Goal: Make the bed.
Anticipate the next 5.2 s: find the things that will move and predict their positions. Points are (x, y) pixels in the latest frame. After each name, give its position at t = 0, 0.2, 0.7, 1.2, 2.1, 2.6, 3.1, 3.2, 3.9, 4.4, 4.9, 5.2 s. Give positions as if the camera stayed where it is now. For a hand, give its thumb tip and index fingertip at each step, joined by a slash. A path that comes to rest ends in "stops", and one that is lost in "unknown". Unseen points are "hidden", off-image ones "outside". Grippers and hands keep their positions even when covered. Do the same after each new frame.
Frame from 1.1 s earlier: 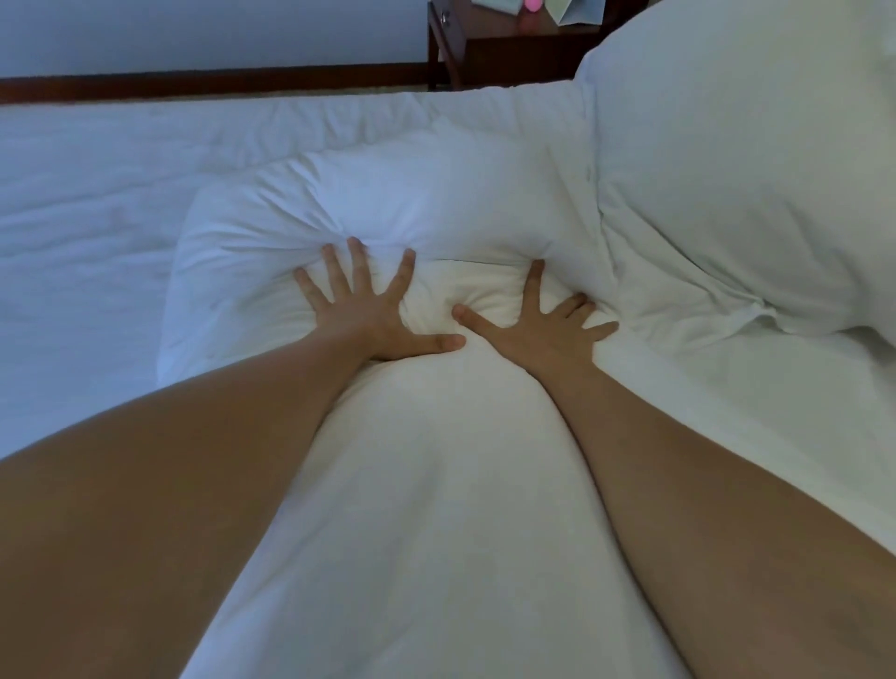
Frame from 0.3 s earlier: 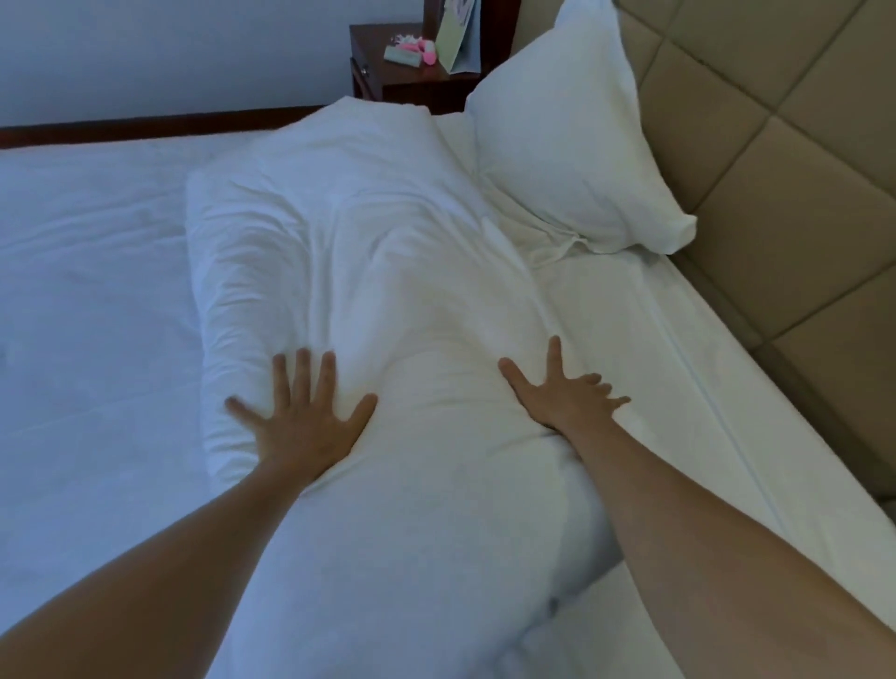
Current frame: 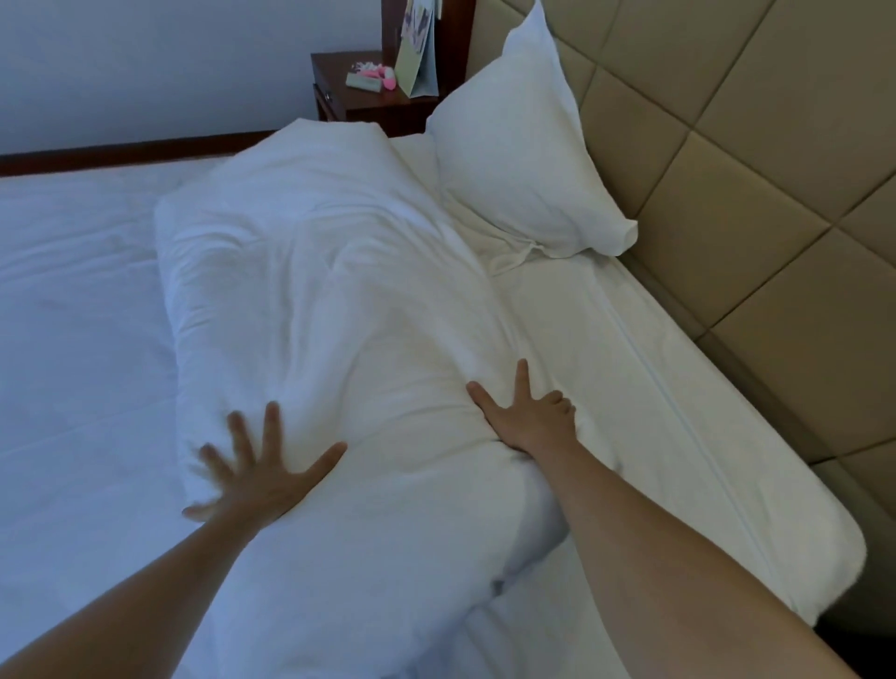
folded white duvet: (357, 357) (357, 357) (347, 353) (344, 353) (396, 348) (619, 392) (592, 391) (567, 401) stops
white pillow: (525, 154) (525, 154) (525, 154) (525, 154) (525, 154) (525, 154) (525, 154) (525, 154) (525, 154) (519, 159) (512, 127) (519, 69)
left hand: (342, 446)/(269, 402) (350, 445)/(261, 403) (343, 422)/(215, 437) (311, 425)/(204, 463) (407, 417)/(365, 464) (700, 429)/(659, 461) (697, 376)/(691, 389) (702, 323)/(696, 333) (572, 186)/(554, 183) (535, 256)/(511, 223) (549, 213)/(501, 175) (544, 117)/(499, 95)
right hand: (471, 383)/(527, 359) (474, 384)/(526, 361) (499, 368)/(540, 366) (502, 345)/(522, 384) (632, 358)/(623, 380) (884, 388)/(875, 396) (875, 311)/(863, 324) (863, 277)/(853, 288) (633, 156)/(634, 156) (564, 204)/(598, 207) (552, 146)/(558, 150) outside/(581, 8)

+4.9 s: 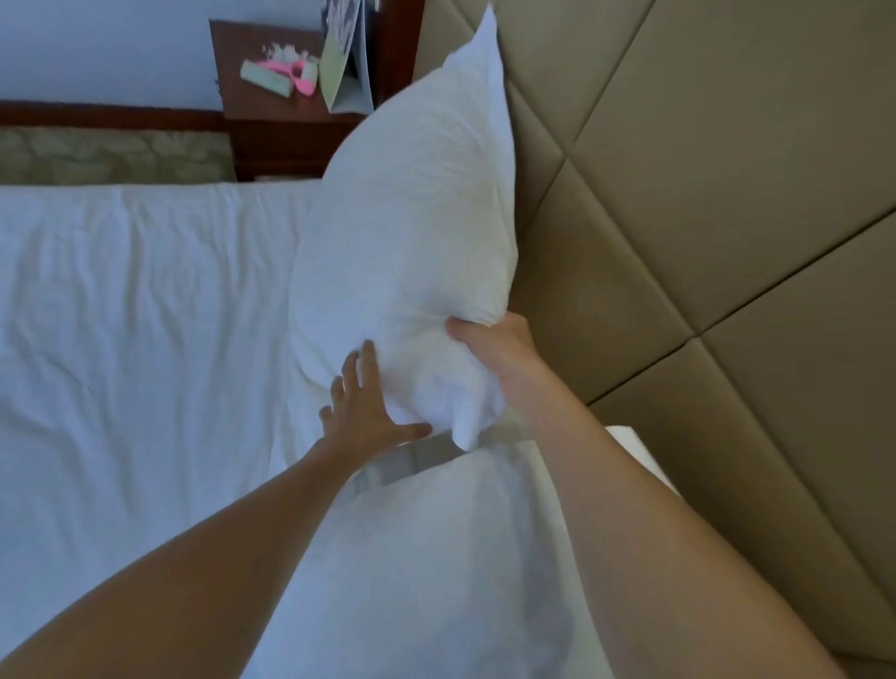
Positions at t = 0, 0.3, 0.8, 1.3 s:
white pillow: (413, 238) (400, 172) hidden hidden
left hand: (433, 428)/(366, 339) (401, 322)/(313, 258) unknown
right hand: (445, 327)/(463, 322) (449, 126)/(485, 127) unknown

